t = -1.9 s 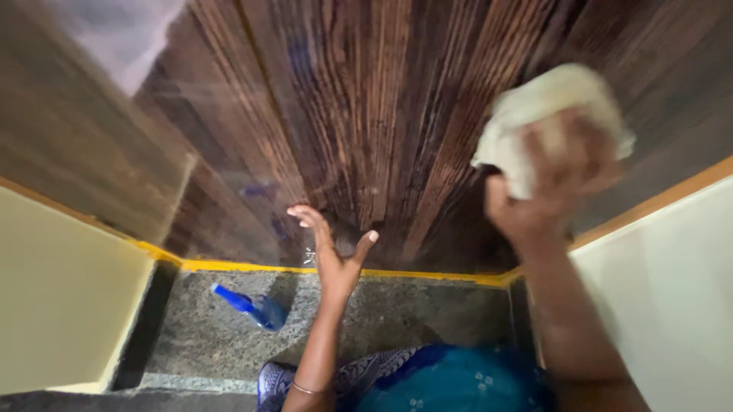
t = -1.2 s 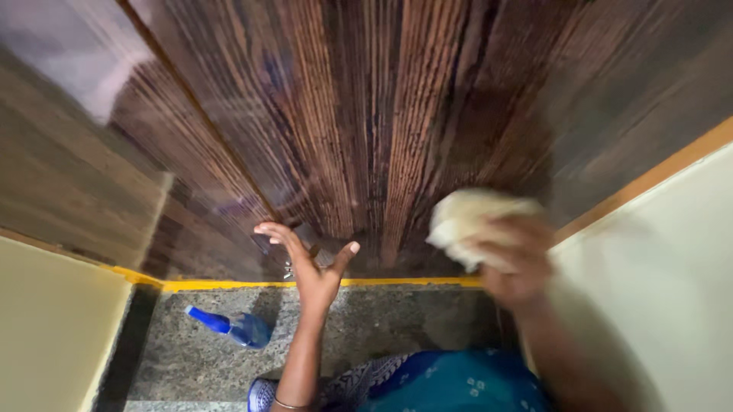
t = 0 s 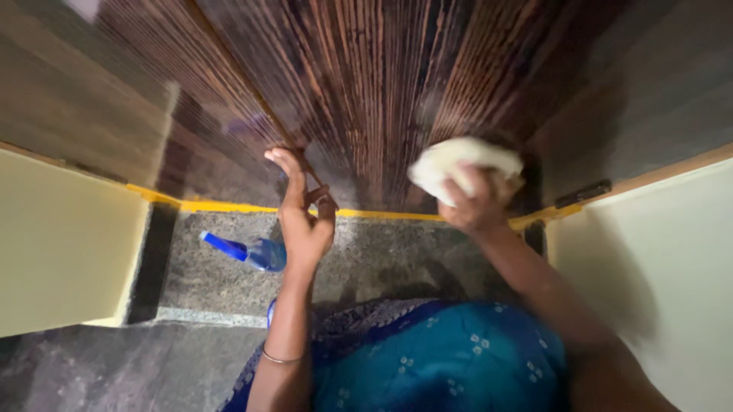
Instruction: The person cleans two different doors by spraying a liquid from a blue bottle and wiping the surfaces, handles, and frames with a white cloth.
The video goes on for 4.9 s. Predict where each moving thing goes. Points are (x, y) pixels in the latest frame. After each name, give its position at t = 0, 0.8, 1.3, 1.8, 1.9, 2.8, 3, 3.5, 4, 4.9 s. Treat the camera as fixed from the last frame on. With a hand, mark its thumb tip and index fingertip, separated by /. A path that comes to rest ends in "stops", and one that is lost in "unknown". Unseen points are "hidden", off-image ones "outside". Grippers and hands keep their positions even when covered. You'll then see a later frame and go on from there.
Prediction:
white cloth: (464, 167) (361, 213) (359, 203) (262, 221) (239, 195) (278, 206) (279, 207) (226, 243) (157, 225) (129, 184)
blue spray bottle: (247, 252) (247, 252) (247, 252) (247, 252) (247, 252) (198, 268) (158, 294) (138, 320) stops
left hand: (321, 201)/(279, 143) (285, 227)/(276, 158) (286, 221)/(267, 163) (280, 218)/(261, 166) (272, 207)/(248, 170) (217, 265)/(184, 274) (177, 295)/(140, 304) (197, 263)/(205, 297) (113, 243)/(133, 220) (133, 182)/(112, 182)
right hand: (442, 186)/(448, 177) (385, 236)/(357, 226) (356, 222)/(340, 211) (306, 244)/(288, 219) (277, 235)/(260, 201) (284, 231)/(274, 226) (290, 233)/(279, 233) (247, 247)/(220, 243) (147, 222)/(106, 202) (172, 144)/(141, 109)

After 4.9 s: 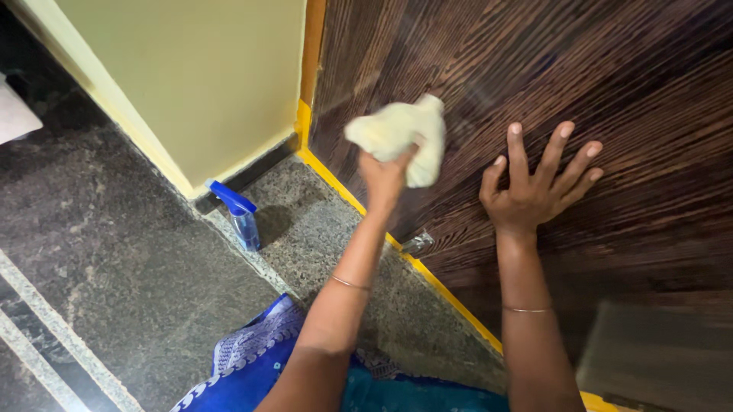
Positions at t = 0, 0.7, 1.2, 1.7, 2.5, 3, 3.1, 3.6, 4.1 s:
white cloth: (401, 137) (346, 68) (438, 215) (323, 133) (373, 165) (406, 211) (371, 182) (317, 152) (398, 239)
left hand: (413, 141)/(383, 124) (371, 82)/(358, 63) (451, 235)/(446, 211) (329, 143)/(298, 127) (381, 181)/(372, 163) (393, 212)/(389, 200) (358, 187)/(351, 181) (321, 161)/(314, 151) (395, 244)/(388, 231)
right hand: (504, 155)/(515, 123) (505, 156)/(515, 125) (506, 160)/(514, 127) (505, 161)/(508, 136) (497, 161)/(499, 130) (494, 160)/(495, 138) (492, 159)/(493, 137) (500, 170)/(505, 155) (491, 161)/(488, 144)

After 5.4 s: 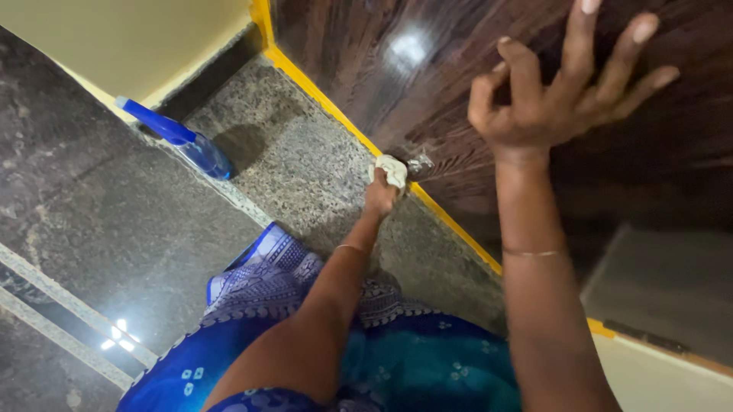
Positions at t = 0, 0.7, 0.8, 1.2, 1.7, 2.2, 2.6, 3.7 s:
white cloth: (391, 173) (432, 207) (441, 213) (461, 214) (441, 213) (444, 198) (468, 211) (494, 264)
left hand: (395, 182)/(386, 172) (428, 195)/(425, 204) (441, 202)/(442, 209) (490, 155)/(445, 100) (514, 156)/(469, 83) (511, 164)/(464, 94) (495, 172)/(459, 99) (518, 184)/(479, 118)
right hand: (514, 59)/(511, 49) (445, 225)/(454, 199) (436, 242)/(453, 209) (462, 237)/(454, 222) (435, 222)/(426, 206) (444, 223)/(438, 205) (473, 238)/(461, 222) (493, 277)/(488, 262)

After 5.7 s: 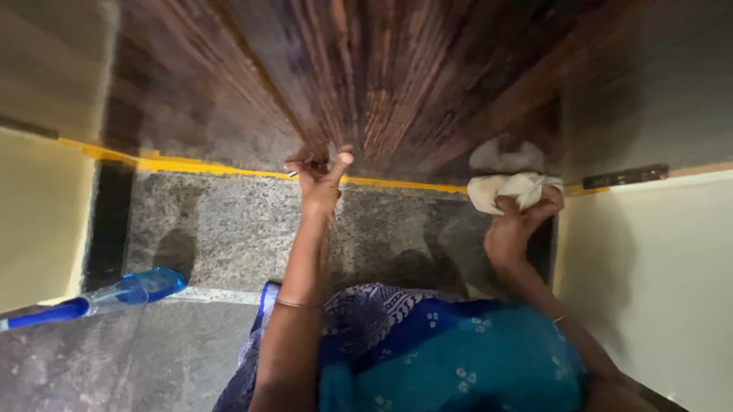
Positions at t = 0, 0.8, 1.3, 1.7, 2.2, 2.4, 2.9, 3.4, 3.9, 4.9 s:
white cloth: (513, 192) (401, 167) (312, 158) (361, 208) (246, 147) (277, 175) (328, 210) (332, 185) (333, 191) (326, 194)
left hand: (347, 156)/(302, 144) (348, 156)/(284, 164) (334, 176)/(301, 155) (289, 178)/(303, 170) (288, 184)/(291, 168) (296, 204)/(288, 175) (277, 198)/(258, 167) (259, 170)/(172, 131) (266, 183)/(181, 137) (254, 186)/(177, 139)
right hand: (498, 208)/(525, 192) (405, 196)/(404, 171) (322, 178)/(298, 163) (377, 224)/(353, 204) (272, 171)/(230, 163) (292, 194)/(252, 187) (343, 225)/(314, 213) (322, 216)/(301, 206) (334, 217)/(310, 209) (354, 217)/(323, 202)

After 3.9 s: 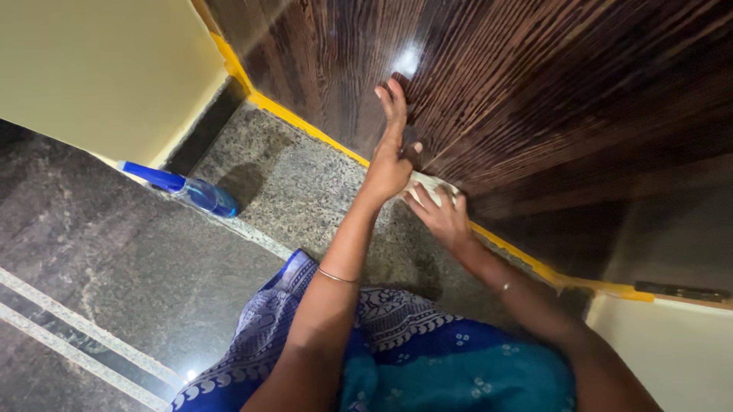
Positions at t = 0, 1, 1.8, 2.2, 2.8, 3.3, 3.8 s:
white cloth: (432, 189) (425, 188) (451, 172) (492, 108) (488, 115) (501, 131) (503, 158)
left hand: (418, 150)/(394, 82) (402, 148)/(392, 82) (405, 145)/(390, 82) (392, 199)/(380, 153) (368, 270)/(323, 223) (363, 258)/(326, 222) (282, 233)/(275, 232)
right hand: (421, 210)/(405, 194) (436, 218)/(421, 193) (475, 181)/(461, 152) (492, 127)/(478, 114) (474, 146)/(476, 123) (490, 157)/(487, 143) (501, 188)/(492, 173)

